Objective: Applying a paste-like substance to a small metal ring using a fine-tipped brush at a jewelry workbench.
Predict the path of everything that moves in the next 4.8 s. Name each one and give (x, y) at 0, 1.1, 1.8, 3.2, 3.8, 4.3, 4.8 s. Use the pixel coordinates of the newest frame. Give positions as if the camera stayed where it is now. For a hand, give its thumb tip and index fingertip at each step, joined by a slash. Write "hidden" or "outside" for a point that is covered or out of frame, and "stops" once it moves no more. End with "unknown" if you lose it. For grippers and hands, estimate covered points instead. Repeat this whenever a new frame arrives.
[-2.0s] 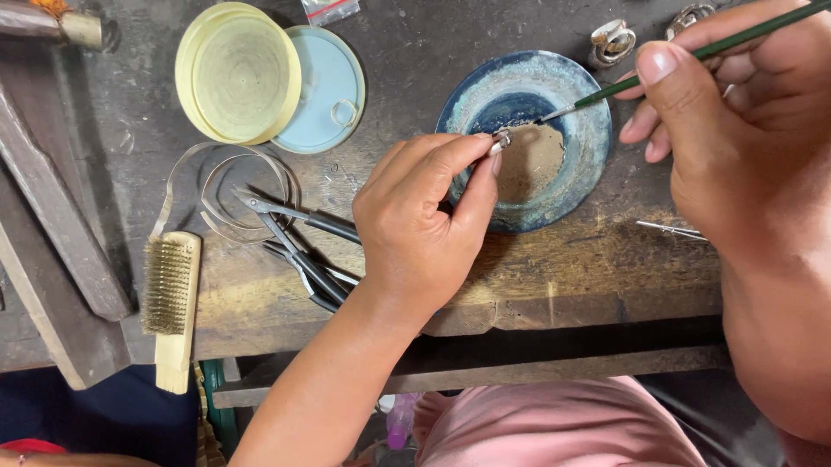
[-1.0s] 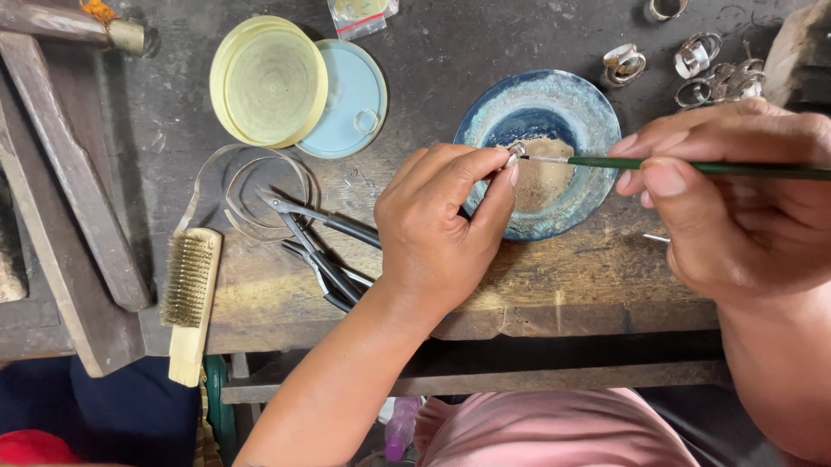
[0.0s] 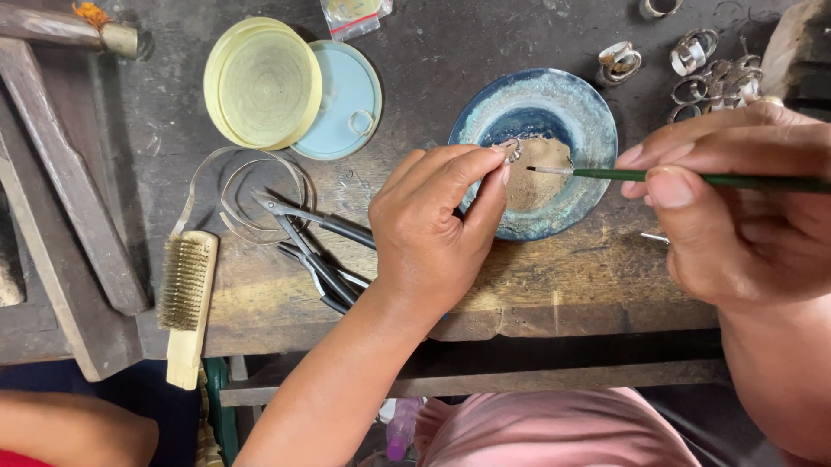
small silver ring: (510, 150) (491, 158) (488, 159) stops
green fine-tipped paintbrush: (682, 178) (701, 196) (655, 73) (665, 132) (656, 133) (667, 76) (654, 81)
left hand: (500, 161)/(506, 154) (475, 162)/(480, 152) (470, 154)/(476, 140) (476, 159)/(482, 145) stops
right hand: (657, 166)/(664, 164) (700, 168)/(674, 188) (632, 57)/(630, 72) (672, 121)/(667, 111) (660, 122)/(647, 124) (640, 58)/(642, 70) (620, 69)/(622, 80)

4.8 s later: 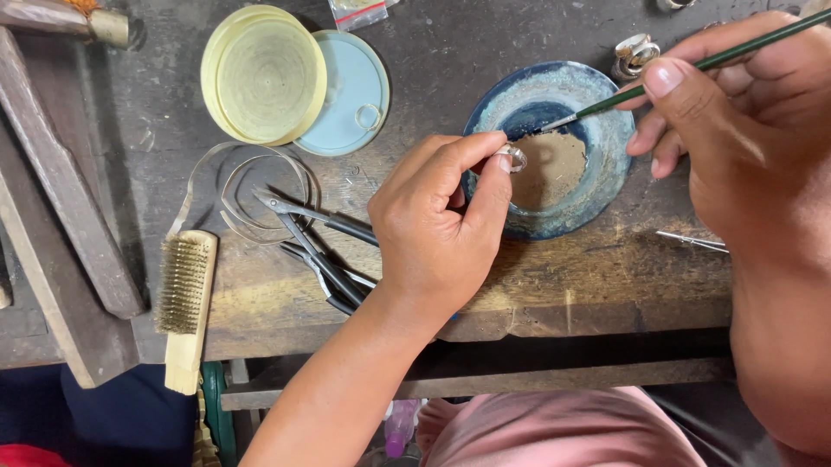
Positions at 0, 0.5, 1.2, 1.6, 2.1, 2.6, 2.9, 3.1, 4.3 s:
green fine-tipped paintbrush: (688, 70) (706, 66) (705, 137) (704, 145) (674, 115) (696, 109) (679, 82) (672, 80) (704, 133)
right hand: (653, 58)/(652, 69) (656, 53)/(645, 84) (706, 130)/(689, 123) (706, 134)/(691, 126) (629, 112)/(637, 128) (663, 91)/(660, 112) (650, 67)/(647, 80) (644, 69)/(643, 79) (712, 125)/(709, 108)

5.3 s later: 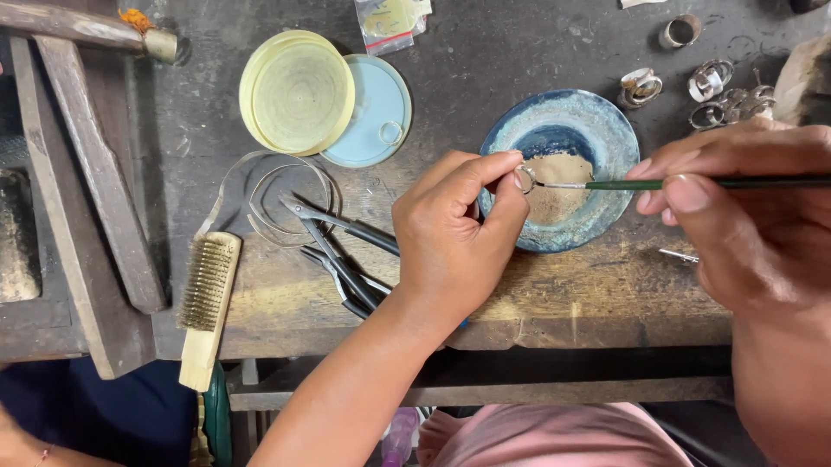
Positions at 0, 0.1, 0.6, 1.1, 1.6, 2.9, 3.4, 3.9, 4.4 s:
green fine-tipped paintbrush: (688, 183) (686, 183) (682, 193) (691, 104) (674, 112) (685, 148) (685, 155) (686, 165) (739, 132)
left hand: (508, 174)/(520, 160) (505, 175)/(520, 160) (504, 174)/(520, 161) (518, 174)/(525, 161) (519, 175)/(525, 156) (516, 175)/(531, 155) (517, 174)/(531, 156) (518, 176)/(528, 158) (528, 183)/(529, 179)
right hand: (681, 181)/(686, 159) (682, 183)/(681, 162) (676, 185)/(676, 171) (669, 82)/(664, 103) (644, 96)/(646, 107) (708, 137)/(693, 125) (707, 141)/(695, 139) (711, 148)/(686, 160) (715, 121)/(705, 134)

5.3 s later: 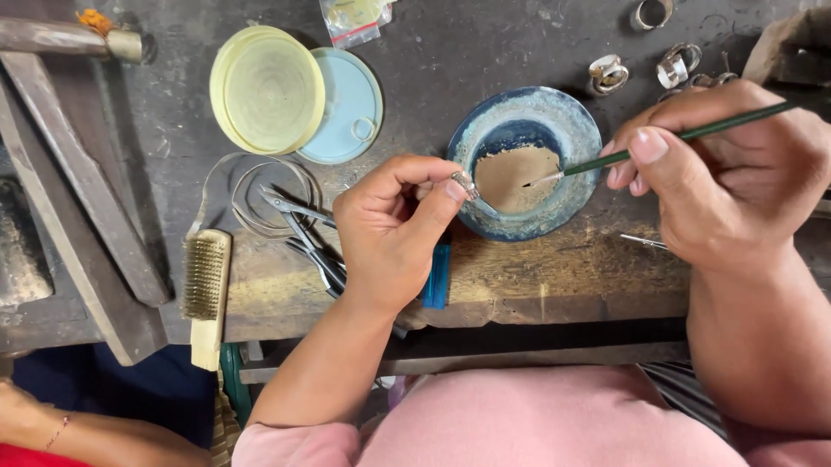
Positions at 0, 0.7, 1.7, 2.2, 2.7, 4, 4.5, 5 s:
small silver ring: (465, 185) (477, 153) stops
green fine-tipped paintbrush: (662, 144) (669, 136) (631, 100) (617, 96) (625, 97) (630, 156) (644, 145) (641, 145)
left hand: (456, 184)/(458, 176) (465, 152)/(471, 143) (462, 152)/(469, 144) (462, 149)/(468, 144) (462, 147)/(472, 143) (471, 151)/(475, 146) (471, 150)/(476, 128) (471, 150)/(475, 129)
right hand: (635, 122)/(627, 145) (635, 124)/(642, 148) (596, 91)/(602, 104) (587, 82)/(590, 102) (594, 85)/(598, 101) (639, 154)/(629, 151) (681, 134)/(654, 144) (672, 131)/(655, 146)

